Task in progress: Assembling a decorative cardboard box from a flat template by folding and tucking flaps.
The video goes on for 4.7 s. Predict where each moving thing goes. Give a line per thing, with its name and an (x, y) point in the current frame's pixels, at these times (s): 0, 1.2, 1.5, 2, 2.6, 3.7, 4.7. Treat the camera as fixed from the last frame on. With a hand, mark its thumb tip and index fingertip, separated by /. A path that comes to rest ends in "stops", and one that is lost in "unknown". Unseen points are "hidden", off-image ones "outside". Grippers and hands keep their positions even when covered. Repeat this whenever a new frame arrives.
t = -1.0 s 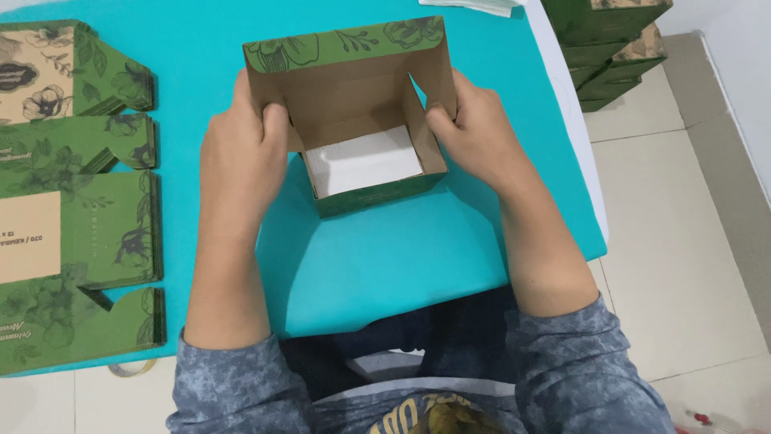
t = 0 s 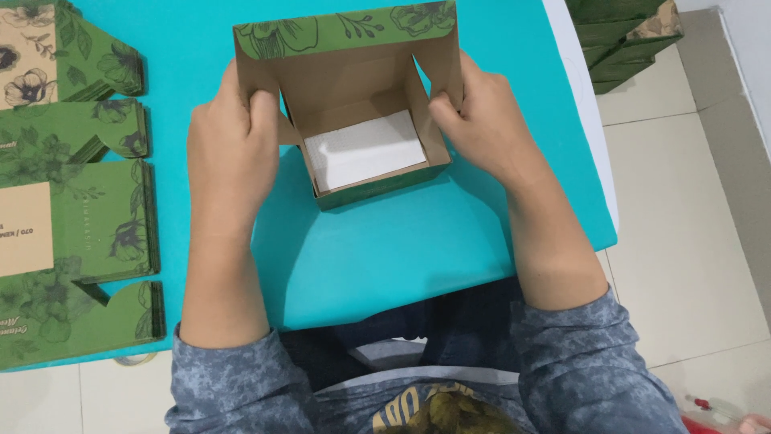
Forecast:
left hand: (253, 102)/(265, 103) (269, 129)/(265, 43) (268, 129)/(268, 44) (280, 137)/(279, 71) (296, 133)/(292, 58) (305, 150)/(306, 131) (310, 164)/(311, 144)
right hand: (447, 102)/(442, 91) (446, 78)/(447, 93) (448, 70)/(449, 89) (440, 103)/(435, 80) (440, 85)/(436, 68) (434, 129)/(426, 104) (430, 145)/(424, 127)

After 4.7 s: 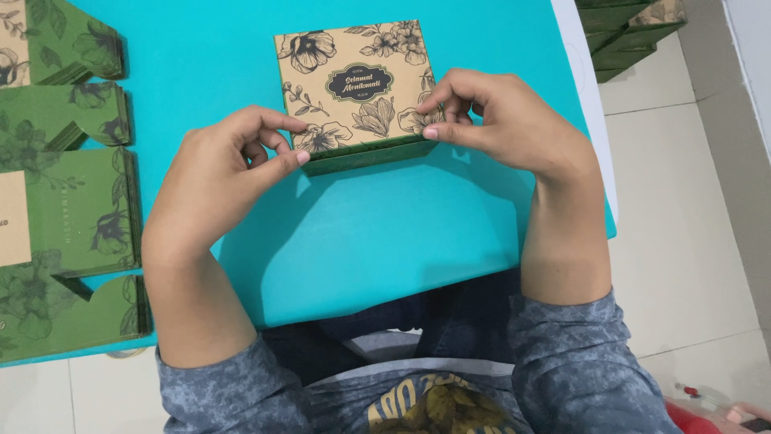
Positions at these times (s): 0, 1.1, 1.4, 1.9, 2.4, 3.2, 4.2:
green and tan floral cardboard box: (359, 96) (359, 95) (359, 96) (357, 97) (359, 99) (360, 97) (539, 81)
left hand: (303, 155)/(304, 133) (310, 165)/(302, 141) (311, 163)/(303, 141) (261, 92)/(249, 72) (328, 127)/(292, 69) (316, 128)/(256, 64) (530, 153)/(432, 86)
right hand: (428, 135)/(422, 115) (424, 140)/(421, 124) (425, 139)/(422, 125) (447, 67)/(445, 65) (419, 93)/(420, 88) (427, 123)/(432, 53) (631, 139)/(621, 87)

